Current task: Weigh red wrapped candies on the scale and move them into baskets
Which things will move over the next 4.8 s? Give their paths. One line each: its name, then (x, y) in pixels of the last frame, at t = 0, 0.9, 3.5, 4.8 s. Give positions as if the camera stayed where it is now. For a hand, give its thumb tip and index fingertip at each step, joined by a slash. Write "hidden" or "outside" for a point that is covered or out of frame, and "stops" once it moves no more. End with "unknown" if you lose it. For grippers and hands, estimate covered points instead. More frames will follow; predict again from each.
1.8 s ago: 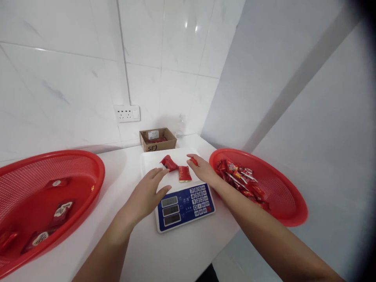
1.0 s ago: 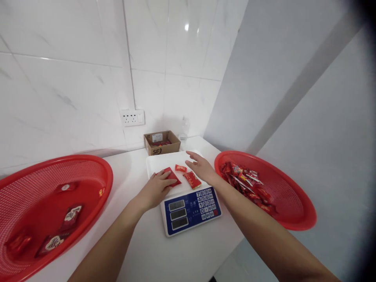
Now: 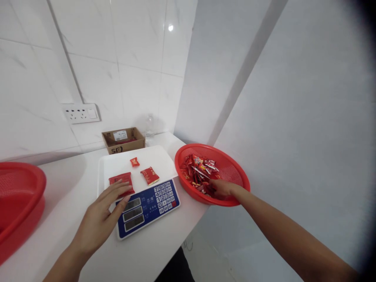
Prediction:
handful of small red candies: (207, 186) (148, 161) (140, 176) (140, 176)
left hand: (128, 199)/(131, 188) (107, 194)/(112, 183) (112, 196)/(115, 183) (115, 199)/(118, 185)
right hand: (217, 192)/(213, 188) (157, 166)/(153, 162) unknown

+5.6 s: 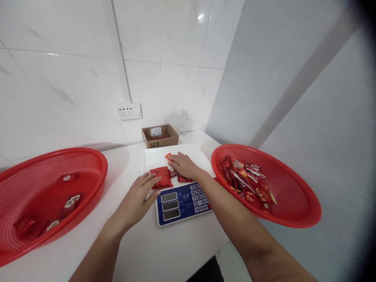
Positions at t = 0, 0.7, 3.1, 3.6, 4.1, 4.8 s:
red plastic basket: hidden hidden (90, 186) (89, 180) (82, 178) (82, 178)
large red square packet: (161, 177) (161, 177) (161, 177) (161, 177) (165, 177) (175, 171)
handful of small red candies: (178, 173) (180, 173) (180, 173) (180, 173) (180, 173) (186, 161)
right hand: (168, 162)/(167, 158) (190, 183)/(187, 171) (185, 235)/(184, 239) stops

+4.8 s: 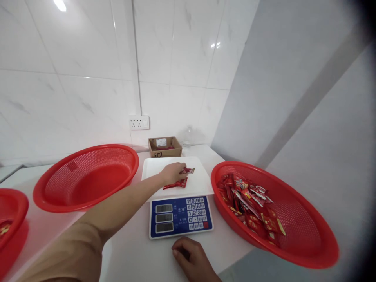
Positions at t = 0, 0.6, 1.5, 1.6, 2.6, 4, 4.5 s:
large red square packet: (173, 183) (122, 162) (89, 192) stops
handful of small red candies: (184, 174) (131, 142) (104, 184) stops
red and black wrapped candy: hidden hidden hidden hidden hidden (211, 170) (170, 179)
dark red wrapped candy: hidden hidden hidden hidden hidden (224, 160) (197, 161)
left hand: (187, 174)/(184, 172) (135, 146)/(131, 147) (186, 184)/(192, 186) (173, 180)/(183, 181) (139, 221)/(140, 203) (139, 220)/(142, 210) (138, 220)/(143, 212)
right hand: (175, 251)/(172, 255) (175, 252)/(173, 256) (175, 249)/(173, 255) (176, 250)/(173, 255) (241, 208)/(235, 201) (216, 167)/(217, 156) (188, 165)/(191, 155)

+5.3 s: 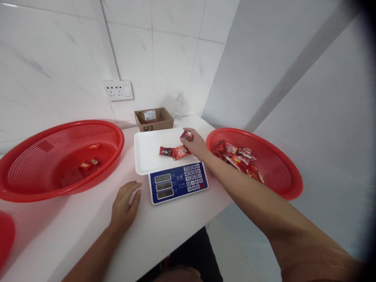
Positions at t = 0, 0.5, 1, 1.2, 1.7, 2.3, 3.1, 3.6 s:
dark red wrapped candy: (187, 136) (179, 141) stops
long pink and white packet: hidden hidden hidden hidden (232, 158) (216, 141) (181, 145) (185, 148)
red and yellow wrapped candy: hidden hidden hidden hidden hidden (228, 136) (165, 140) (165, 140)
right hand: (182, 139)/(183, 129) (177, 147)/(173, 128) (243, 165)/(238, 159) (246, 180)/(239, 165) (233, 164)/(237, 166) (216, 139)/(219, 145) (181, 141)/(180, 131) (178, 219)/(174, 220)

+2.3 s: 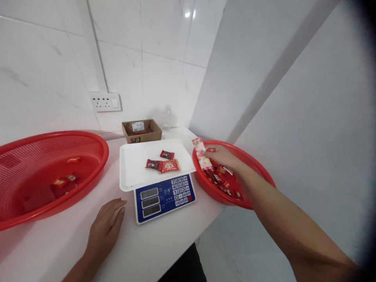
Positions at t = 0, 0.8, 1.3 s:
long pink and white packet: (201, 154) (168, 158) (173, 161)
red and yellow wrapped candy: (211, 150) (152, 153) (152, 153)
right hand: (201, 152)/(204, 157) (169, 154)/(167, 144) (164, 239)/(161, 241)

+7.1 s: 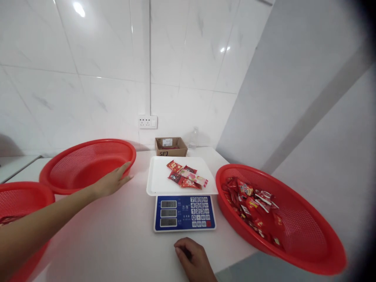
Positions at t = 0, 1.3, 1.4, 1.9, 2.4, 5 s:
red plastic basket: (88, 166) (117, 160) stops
red and black wrapped candy: (175, 177) (176, 174) (174, 170) (155, 168) (135, 167) hidden
long pink and white packet: (193, 177) (193, 177) (193, 177) (193, 177) (199, 178) (131, 166)
left hand: (133, 174)/(130, 162) (183, 182)/(181, 171) (178, 176)/(175, 169) (152, 155)/(148, 150) (200, 186)/(199, 173) (148, 195)/(148, 199)
right hand: (177, 247)/(174, 252) (178, 249)/(174, 249) (178, 249)/(174, 249) (178, 250)/(173, 250) (178, 249)/(174, 248) (259, 217)/(247, 206)

